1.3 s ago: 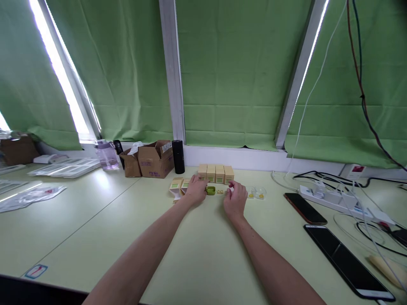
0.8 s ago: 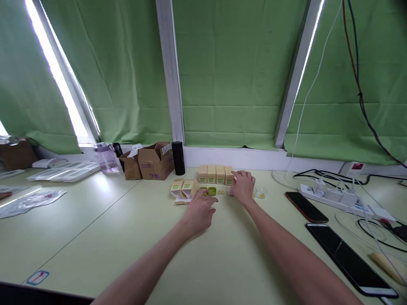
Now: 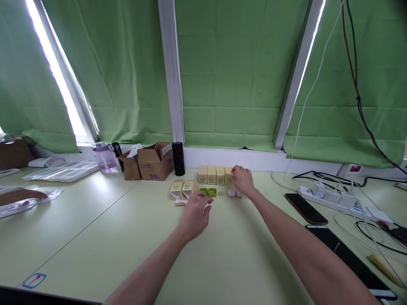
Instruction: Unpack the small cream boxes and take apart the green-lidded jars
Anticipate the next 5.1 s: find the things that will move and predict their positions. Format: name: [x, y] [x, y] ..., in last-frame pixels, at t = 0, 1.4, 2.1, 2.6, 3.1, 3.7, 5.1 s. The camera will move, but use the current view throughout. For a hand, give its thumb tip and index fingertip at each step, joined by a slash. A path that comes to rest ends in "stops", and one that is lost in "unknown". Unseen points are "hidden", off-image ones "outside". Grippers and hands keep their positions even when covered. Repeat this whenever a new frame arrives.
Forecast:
small cream carton with green label: [230, 175] [226, 215] [223, 212] [224, 209] [227, 206] [225, 206] [231, 210]
left hand: [208, 206]/[214, 202] [213, 213]/[220, 207] [214, 220]/[216, 198] [223, 216]/[218, 202] [223, 210]/[223, 200] [223, 213]/[229, 208] [225, 219]/[230, 202]
right hand: [236, 177]/[233, 172] [235, 219]/[233, 206] [241, 208]/[237, 201] [240, 207]/[237, 201] [237, 213]/[237, 199] [237, 218]/[236, 201] [250, 211]/[236, 201]

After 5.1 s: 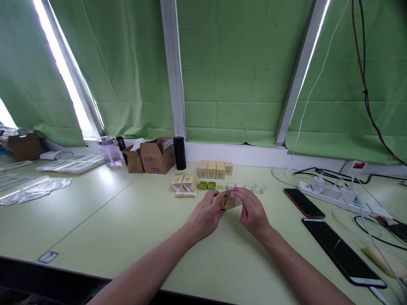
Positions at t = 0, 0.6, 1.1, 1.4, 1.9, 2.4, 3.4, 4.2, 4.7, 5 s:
small cream carton with green label: [227, 201] [225, 199] [226, 200] [225, 202] [224, 202] [221, 198] [213, 189] [223, 198] [231, 193] [229, 193]
green jar lid: [225, 202] [225, 201] [226, 201] [227, 202] [229, 201] [235, 196] [236, 203] stops
clear jar base: hidden hidden hidden hidden hidden [232, 200] [236, 210] stops
left hand: [222, 210]/[227, 194] [220, 208]/[223, 189] [220, 209]/[224, 190] [222, 212]/[226, 193] [221, 209]/[227, 192] [217, 204]/[222, 186] [207, 185]/[208, 183] [216, 192]/[220, 188] [224, 204]/[225, 186] [227, 206]/[225, 187]
right hand: [245, 202]/[232, 192] [238, 205]/[231, 200] [234, 210]/[228, 198] [232, 204]/[228, 201] [233, 201]/[235, 205] [242, 191]/[242, 196] [239, 196]/[238, 199] [229, 201]/[229, 195] [238, 193]/[236, 192] [236, 193]/[236, 192]

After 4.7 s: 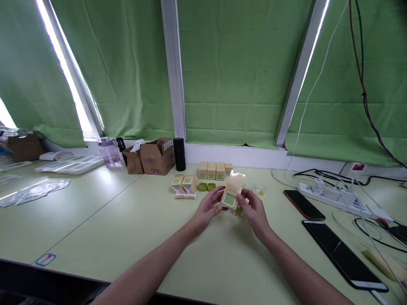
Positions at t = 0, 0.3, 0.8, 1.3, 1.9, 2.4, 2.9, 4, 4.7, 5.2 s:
small cream carton with green label: [231, 195] [229, 195] [227, 193] [226, 194] [227, 196] [228, 196] [229, 196] [231, 198] [231, 198] [223, 188]
left hand: [224, 206]/[225, 188] [227, 207]/[225, 188] [225, 205]/[224, 188] [224, 205]/[223, 188] [222, 214]/[223, 188] [222, 214]/[224, 189] [223, 206]/[224, 190] [222, 205]/[224, 191] [227, 203]/[223, 200] [212, 197]/[214, 196]
right hand: [238, 194]/[236, 194] [236, 195]/[236, 194] [233, 198]/[234, 195] [231, 199]/[233, 195] [234, 196]/[233, 193] [235, 196]/[233, 193] [236, 195]/[234, 193] [235, 195]/[234, 192] [234, 196]/[234, 194] [243, 193]/[241, 190]

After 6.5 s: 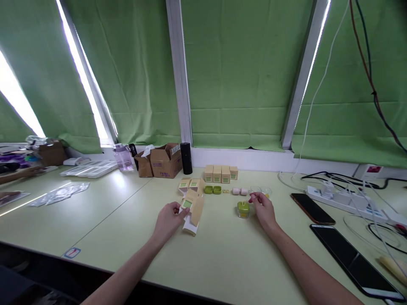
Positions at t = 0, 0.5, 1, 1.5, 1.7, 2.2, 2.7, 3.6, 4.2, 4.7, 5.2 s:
green jar lid: [243, 207] [243, 207] [243, 207] [243, 205] [243, 206] [242, 197] [244, 197] [239, 201] [237, 203] stops
clear jar base: [243, 213] [243, 213] [243, 213] [243, 212] [242, 213] [243, 202] [244, 202] [244, 202] [242, 204] stops
left hand: [187, 208]/[182, 215] [188, 210]/[181, 219] [187, 209]/[179, 219] [199, 198]/[197, 201] [217, 197]/[216, 199] [224, 202]/[229, 199] [226, 204]/[230, 202] [229, 202]/[230, 199] stops
right hand: [251, 193]/[250, 196] [250, 195]/[249, 198] [249, 195]/[248, 198] [245, 211]/[244, 199] [244, 215]/[243, 204] [249, 198]/[244, 198] [252, 198]/[245, 191] [238, 209]/[245, 190] [236, 211]/[241, 192] stops

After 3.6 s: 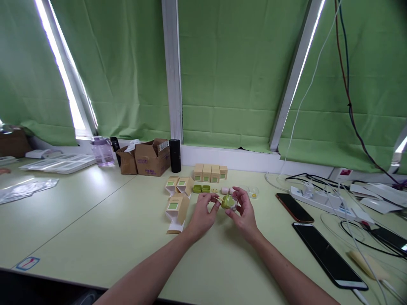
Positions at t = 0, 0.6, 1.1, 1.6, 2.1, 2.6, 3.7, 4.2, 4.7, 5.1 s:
green jar lid: [227, 202] [225, 204] [223, 203] [222, 204] [222, 205] [221, 204] [207, 195] stops
clear jar base: [232, 202] [230, 205] [228, 204] [227, 204] [227, 205] [227, 204] [232, 190] [257, 190] [258, 201] [257, 201]
left hand: [217, 203]/[219, 199] [218, 203]/[219, 201] [217, 202]/[218, 202] [216, 201]/[218, 201] [216, 200]/[217, 202] [216, 200]/[217, 203] [207, 192]/[203, 196] stops
right hand: [226, 209]/[234, 190] [224, 212]/[230, 192] [223, 211]/[229, 193] [222, 210]/[227, 194] [222, 209]/[227, 194] [222, 209]/[226, 194] [238, 199]/[234, 199] [264, 195]/[260, 194] [265, 205]/[260, 203] [266, 205]/[260, 199]

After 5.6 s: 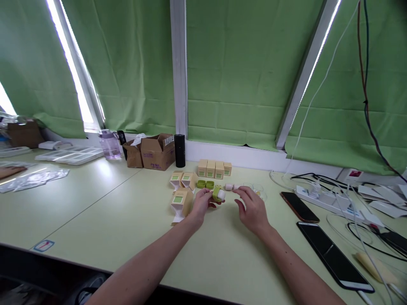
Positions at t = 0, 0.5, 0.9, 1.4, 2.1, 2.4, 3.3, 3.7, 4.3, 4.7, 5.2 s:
green jar lid: [217, 195] [225, 198] [234, 194] [235, 194] [227, 197] [225, 198] [223, 199] [224, 198] [225, 197] [221, 191] [220, 190]
white inner cream pot: [221, 195] [230, 198] [240, 196] [241, 196] [231, 199] [230, 199] [228, 201] [230, 200] [235, 194] [245, 189] [245, 189]
left hand: [215, 192]/[213, 194] [222, 193]/[219, 199] [216, 188]/[217, 199] [217, 188]/[216, 197] [225, 199]/[224, 190] [227, 201]/[229, 192] [225, 203]/[231, 195] [226, 203]/[229, 192] [226, 200]/[224, 190] [221, 193]/[219, 185] [220, 192]/[218, 184]
right hand: [240, 199]/[233, 191] [234, 203]/[226, 195] [239, 194]/[234, 192] [239, 195]/[236, 194] [231, 202]/[231, 195] [231, 203]/[229, 196] [231, 204]/[225, 194] [231, 202]/[228, 193] [235, 194]/[235, 190] [250, 187]/[241, 188] [249, 189]/[246, 184]

